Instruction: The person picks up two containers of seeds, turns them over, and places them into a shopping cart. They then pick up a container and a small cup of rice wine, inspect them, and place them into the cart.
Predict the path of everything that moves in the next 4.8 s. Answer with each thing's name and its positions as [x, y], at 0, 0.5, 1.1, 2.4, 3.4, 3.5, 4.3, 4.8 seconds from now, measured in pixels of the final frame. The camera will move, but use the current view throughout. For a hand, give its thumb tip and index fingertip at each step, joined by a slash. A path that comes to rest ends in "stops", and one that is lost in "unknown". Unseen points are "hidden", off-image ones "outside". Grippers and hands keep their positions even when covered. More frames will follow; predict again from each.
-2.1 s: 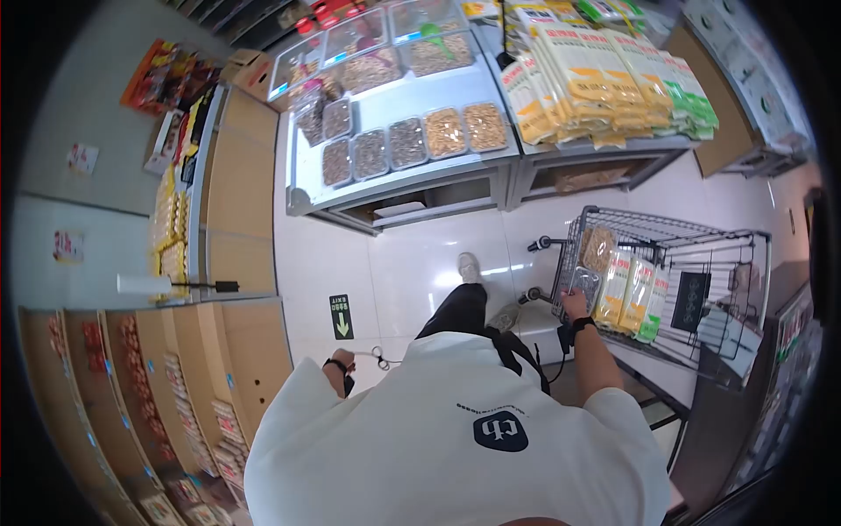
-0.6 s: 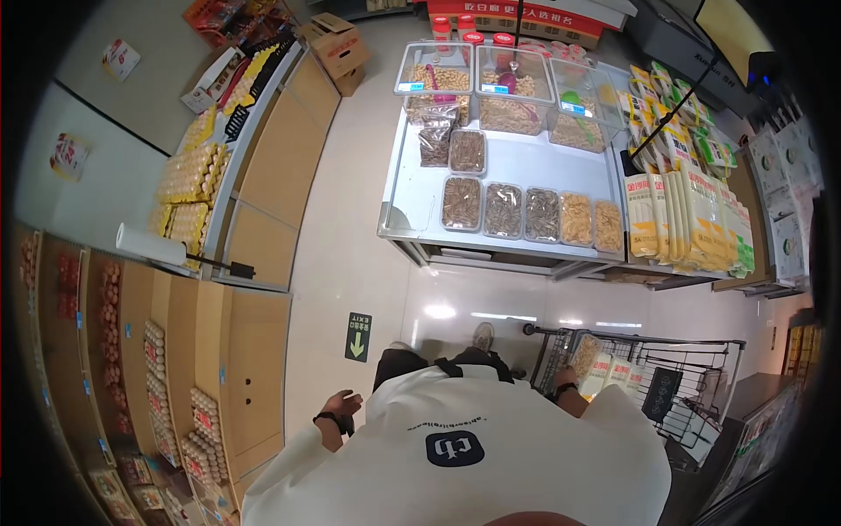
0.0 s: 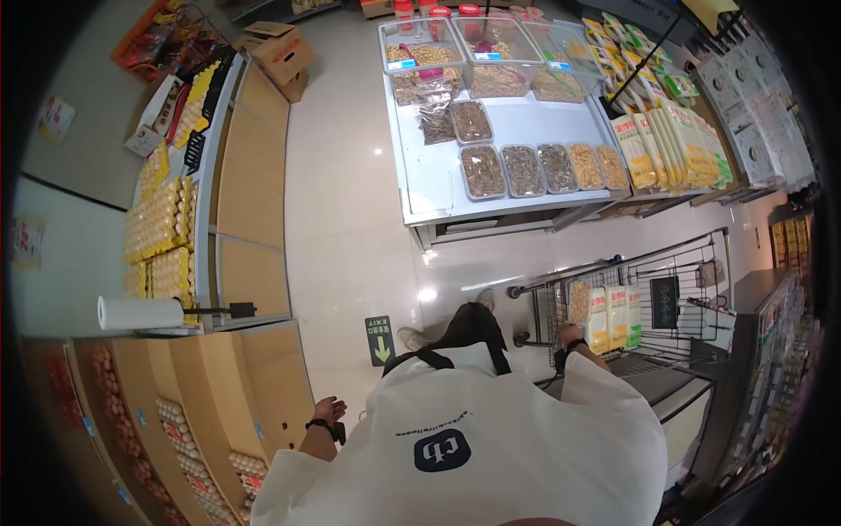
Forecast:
wire shopping cart: [637, 305] [615, 303] [595, 299] [578, 293] [587, 294] stops
clear bag of sunflower seeds: [436, 125] [436, 125] [436, 125] [436, 125] [434, 133] [433, 131] [447, 67] [477, 94]
left hand: [333, 397]/[335, 397] [312, 348]/[316, 349] [265, 272]/[269, 274] [326, 173]/[328, 169] [424, 129]/[423, 125] [422, 123]/[422, 120] [413, 60]/[430, 48] [413, 77]/[428, 53]
right hand: [565, 329]/[566, 331] [526, 342]/[529, 347] [492, 312]/[493, 325] [484, 254]/[486, 254] [427, 131]/[446, 120] [422, 129]/[443, 123] [446, 61]/[472, 68] [466, 84]/[474, 82]

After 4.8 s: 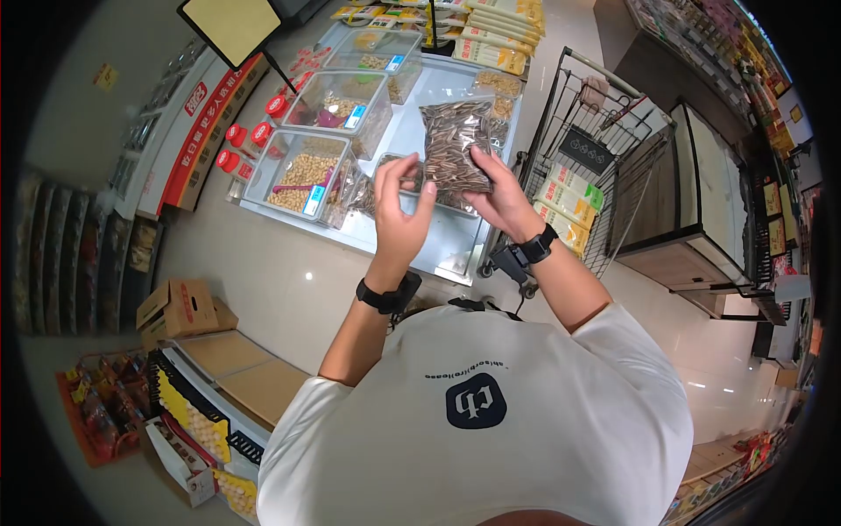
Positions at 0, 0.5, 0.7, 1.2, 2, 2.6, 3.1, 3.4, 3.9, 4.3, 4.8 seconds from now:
clear bag of sunflower seeds: [457, 147] [434, 160] [429, 159] [466, 186] [534, 229] [565, 227] [569, 185] stops
left hand: [438, 188]/[423, 157] [419, 171]/[411, 157] [424, 174]/[411, 159] [451, 183]/[449, 175] [533, 228]/[523, 222] [565, 217]/[560, 213] [569, 198]/[568, 200] [548, 207]/[548, 208] [416, 215]/[412, 213] [372, 223]/[360, 222] [376, 210]/[361, 208]
right hand: [476, 149]/[461, 141] [454, 159]/[450, 141] [453, 160]/[452, 142] [472, 167]/[465, 165] [552, 216]/[551, 216] [580, 211]/[578, 214] [580, 206]/[583, 207] [560, 206]/[557, 203] [436, 185]/[431, 179] [383, 205]/[377, 187] [380, 216]/[381, 187]

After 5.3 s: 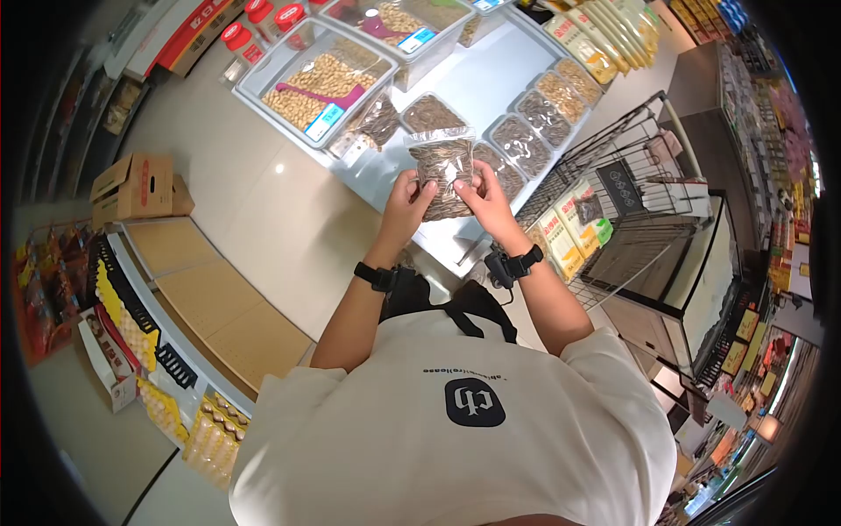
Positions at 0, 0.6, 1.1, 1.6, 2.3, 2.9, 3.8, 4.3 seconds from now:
clear bag of sunflower seeds: [443, 175] [563, 222] [572, 257] [588, 264] [590, 261] [555, 226] [588, 252] [609, 231]
left hand: [433, 184]/[427, 175] [557, 250]/[547, 223] [565, 266]/[555, 252] [575, 278]/[567, 256] [566, 259]/[562, 236] [538, 233]/[532, 216] [582, 255]/[579, 241] [597, 238]/[601, 225]
right hand: [457, 184]/[465, 164] [565, 253]/[580, 217] [596, 281]/[592, 244] [604, 280]/[606, 247] [611, 259]/[592, 252] [564, 240]/[558, 226] [594, 251]/[585, 252] [609, 239]/[611, 246]

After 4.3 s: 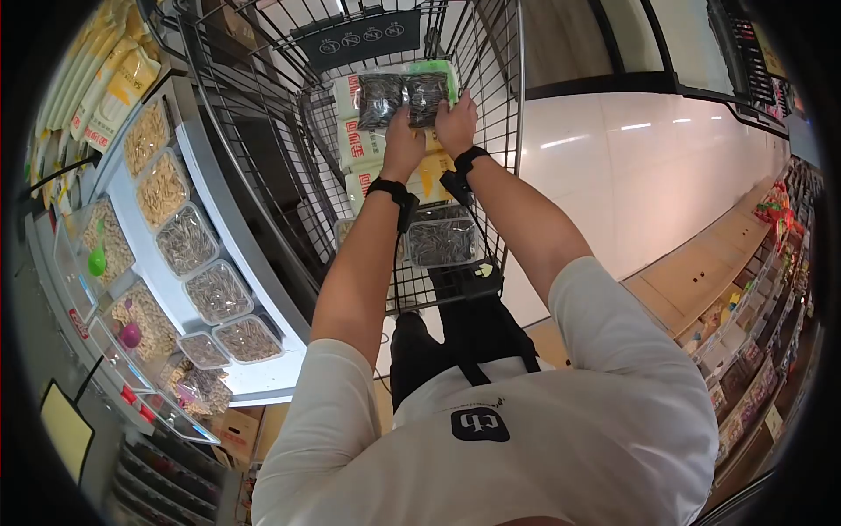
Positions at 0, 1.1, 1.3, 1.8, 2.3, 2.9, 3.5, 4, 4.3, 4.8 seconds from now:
wire shopping cart: [394, 118] [353, 220] [367, 224] [393, 254] [398, 241] [384, 301] [334, 314] [291, 338] [277, 346] [221, 349]
clear bag of sunflower seeds: [426, 99] [425, 181] stops
left hand: [421, 134]/[405, 111] [369, 433]/[366, 428] [406, 436]/[409, 433] [450, 426]/[450, 420] [458, 427]/[462, 421] [392, 465]/[394, 459] [339, 463]/[341, 455] [282, 458]/[286, 454] [251, 449]/[255, 446] [224, 437]/[228, 433]
right hand: [438, 107]/[458, 99] [434, 295]/[441, 271] [435, 284]/[443, 269] [459, 297]/[474, 291] [483, 298]/[492, 283] [489, 345]/[499, 328] [444, 380]/[457, 363] [389, 405]/[406, 392] [369, 400]/[386, 387] [310, 393]/[329, 386]

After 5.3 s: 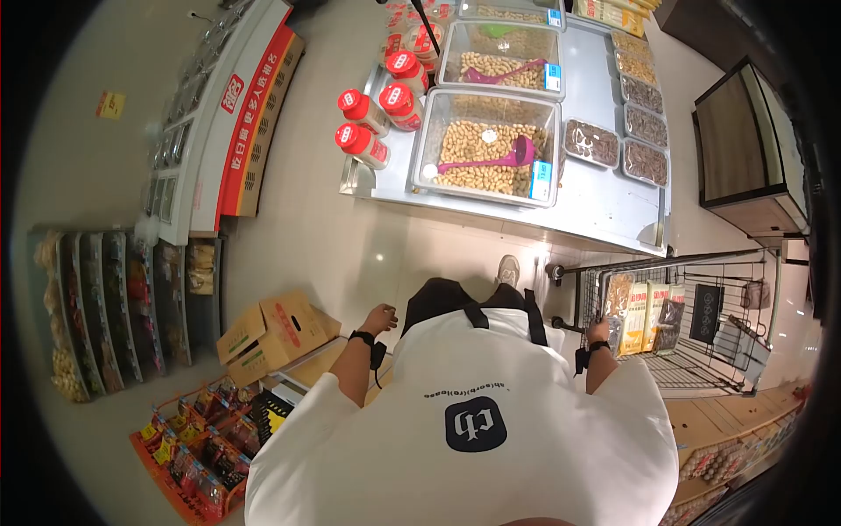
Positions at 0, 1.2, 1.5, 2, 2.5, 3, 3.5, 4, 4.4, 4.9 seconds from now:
wire shopping cart: [677, 318] [653, 291] [631, 288] [618, 296] [591, 289] [554, 274] [505, 269] [446, 279] [412, 278] [374, 268]
left hand: [392, 311]/[394, 311] [343, 257]/[347, 262] [312, 265]/[316, 271] [286, 243]/[289, 246] [309, 227]/[314, 230] [288, 203]/[290, 208] [284, 177]/[287, 181] [270, 215]/[274, 211] [258, 231]/[261, 234] [232, 207]/[235, 208]
right hand: [593, 321]/[599, 315] [554, 281]/[555, 278] [540, 285]/[543, 285] [517, 290]/[518, 288] [473, 272]/[484, 275] [443, 255]/[448, 268] [403, 254]/[409, 268] [357, 265]/[364, 278] [336, 272]/[345, 283] [324, 259]/[329, 270]

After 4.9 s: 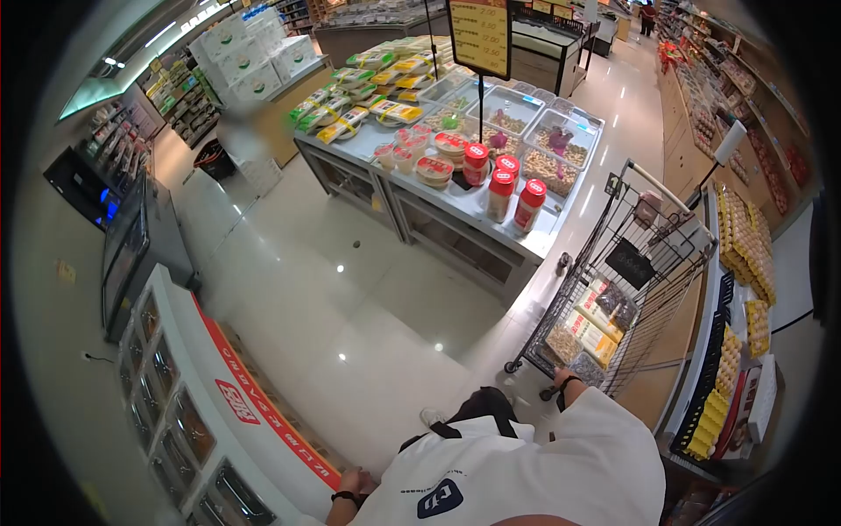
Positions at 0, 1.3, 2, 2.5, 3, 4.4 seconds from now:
wire shopping cart: [615, 292] [552, 305] [511, 288] [512, 305] [513, 298] [483, 237]
left hand: [364, 469]/[365, 469] [299, 338]/[303, 343] [297, 226]/[299, 232] [325, 200]/[326, 206] [341, 191]/[340, 197] [404, 136]/[408, 143]
right hand: [556, 368]/[562, 375] [458, 331]/[467, 328] [442, 292]/[460, 294] [456, 287]/[463, 289] [458, 278]/[465, 281] [503, 163]/[527, 159]

